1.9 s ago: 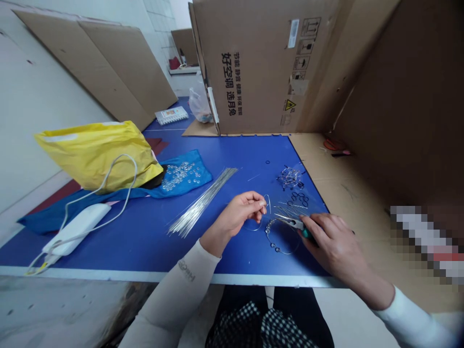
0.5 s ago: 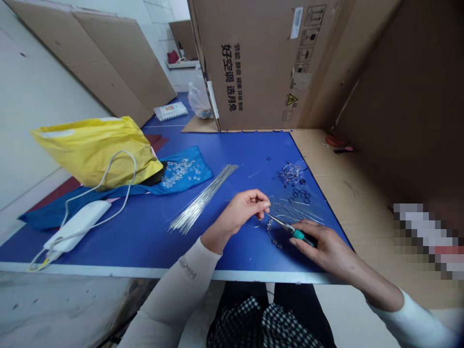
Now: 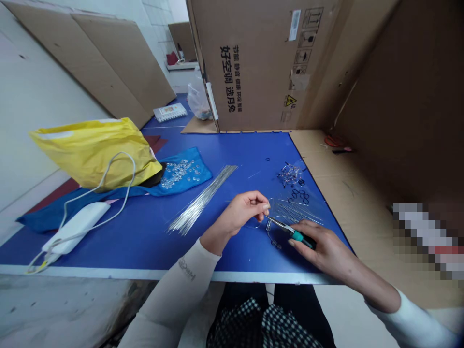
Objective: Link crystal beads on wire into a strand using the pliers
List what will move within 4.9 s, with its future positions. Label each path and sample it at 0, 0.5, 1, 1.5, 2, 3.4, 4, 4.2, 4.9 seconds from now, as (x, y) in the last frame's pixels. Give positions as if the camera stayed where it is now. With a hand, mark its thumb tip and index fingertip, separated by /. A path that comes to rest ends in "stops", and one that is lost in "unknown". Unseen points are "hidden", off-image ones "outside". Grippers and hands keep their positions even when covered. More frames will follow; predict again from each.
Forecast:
green-handled needle-nose pliers: (299, 236) (300, 236) (308, 231) (309, 225) (321, 213) (345, 210) stops
wire loop with crystal beads: (259, 212) (259, 212) (256, 211) (249, 209) (248, 207) (260, 204) (262, 202) (264, 202) (263, 206)
left hand: (271, 206)/(268, 207) (268, 203)/(265, 204) (265, 203)/(261, 205) (260, 226)/(262, 229) (253, 219)/(257, 222) (255, 179)/(252, 180) (255, 181)/(253, 184) (257, 184)/(256, 186) (260, 186)/(259, 190)
right hand: (291, 240)/(284, 231) (293, 240)/(285, 230) (300, 235)/(294, 227) (302, 229)/(298, 221) (316, 216)/(317, 212) (277, 202)/(269, 203) (272, 197)/(264, 198) stops

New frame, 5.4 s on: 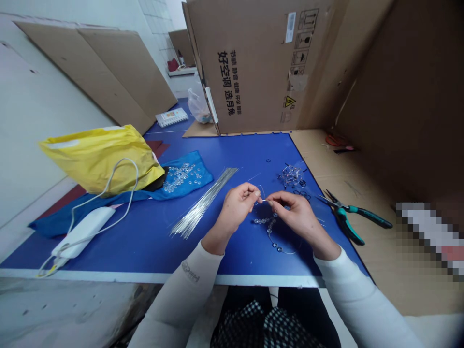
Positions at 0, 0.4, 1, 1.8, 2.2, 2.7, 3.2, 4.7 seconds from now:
green-handled needle-nose pliers: (347, 211) (347, 211) (347, 211) (347, 211) (346, 210) (355, 208) (315, 222) (301, 207)
wire loop with crystal beads: (264, 210) (264, 210) (265, 210) (263, 207) (263, 206) (264, 207) (267, 210) (273, 215)
left hand: (261, 191)/(260, 196) (265, 195)/(263, 196) (265, 198)/(262, 196) (261, 196)/(259, 195) (259, 192)/(257, 192) (260, 193)/(257, 193) (262, 195)/(259, 193) (268, 202)/(265, 201)
right hand: (271, 202)/(265, 202) (272, 202)/(266, 202) (272, 202)/(266, 202) (309, 191)/(302, 190) (340, 221)/(343, 206) (347, 217)/(348, 202) (309, 225)/(307, 208) (287, 208)/(288, 205)

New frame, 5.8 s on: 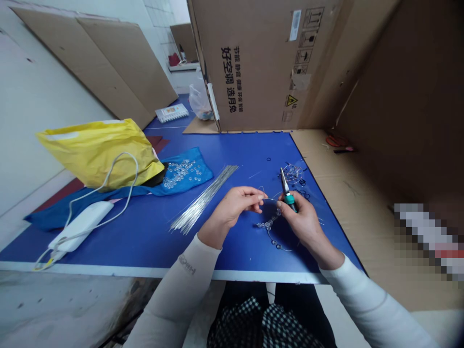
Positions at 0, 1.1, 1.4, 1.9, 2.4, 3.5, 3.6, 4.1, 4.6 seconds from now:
green-handled needle-nose pliers: (290, 200) (298, 204) (303, 216) (299, 216) (299, 213) stops
right hand: (279, 202)/(279, 202) (288, 207)/(288, 199) (294, 222)/(294, 209) (294, 220)/(294, 213) (295, 219)/(295, 209) (300, 216)/(298, 208) (300, 216)/(298, 206) (303, 215)/(295, 204) (304, 214)/(293, 204)

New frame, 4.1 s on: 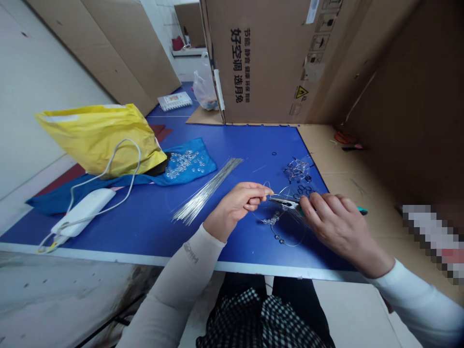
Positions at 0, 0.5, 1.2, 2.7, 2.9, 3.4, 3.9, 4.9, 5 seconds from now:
green-handled needle-nose pliers: (306, 207) (305, 205) (305, 205) (305, 207) (306, 208) (308, 214) (307, 220) (299, 194) (297, 193)
wire loop with crystal beads: (271, 209) (271, 209) (270, 208) (267, 200) (266, 197) (273, 197) (272, 205) (275, 207) (278, 213)
right hand: (310, 211)/(302, 200) (311, 210)/(300, 199) (311, 210)/(301, 199) (302, 210)/(304, 205) (300, 212)/(304, 209) (300, 221)/(305, 218) (298, 225)/(296, 219) (290, 197)/(287, 192) (291, 197)/(288, 194)

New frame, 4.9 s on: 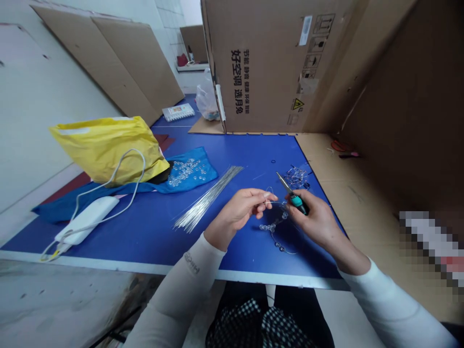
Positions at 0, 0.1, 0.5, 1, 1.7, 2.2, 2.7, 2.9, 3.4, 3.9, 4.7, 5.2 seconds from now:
green-handled needle-nose pliers: (297, 201) (296, 200) (300, 199) (303, 198) (306, 213) (304, 212) (302, 213) (302, 213) (302, 214) (303, 219) (311, 204) (289, 192)
left hand: (273, 196)/(277, 200) (272, 196)/(277, 200) (273, 197)/(277, 201) (272, 204)/(276, 199) (270, 202)/(274, 199) (268, 201)/(273, 199) (268, 202)/(272, 201) (269, 201)/(272, 201) (270, 203)/(271, 203) (270, 206)/(276, 207) (275, 209)/(277, 204) (278, 210)/(275, 205)
right hand: (289, 204)/(286, 200) (290, 204)/(287, 201) (292, 203)/(291, 197) (293, 202)/(293, 196) (306, 216)/(301, 207) (308, 214)/(300, 205) (307, 216)/(298, 209) (307, 216)/(299, 208) (306, 217)/(299, 211) (303, 223)/(303, 220) (300, 209)/(296, 203) (283, 199)/(279, 198)

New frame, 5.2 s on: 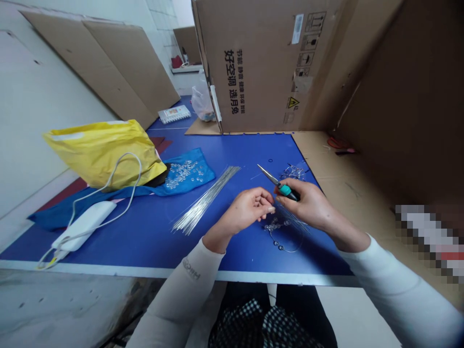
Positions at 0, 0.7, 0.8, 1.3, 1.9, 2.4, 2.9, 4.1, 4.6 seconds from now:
green-handled needle-nose pliers: (286, 190) (288, 185) (287, 185) (323, 205) (311, 215) (311, 216) (312, 216) (313, 220) (293, 195)
left hand: (275, 209)/(273, 204) (273, 205)/(273, 207) (273, 205)/(271, 207) (270, 203)/(269, 204) (271, 204)/(270, 205) (271, 205)/(271, 206) (270, 206)/(270, 206) (270, 201)/(270, 201) (276, 208)/(274, 208)
right hand: (281, 198)/(277, 196) (281, 192)/(278, 191) (279, 192)/(278, 191) (314, 211)/(309, 202) (303, 222)/(303, 214) (304, 222)/(304, 217) (305, 223)/(306, 220) (307, 227)/(305, 219) (287, 201)/(283, 197)

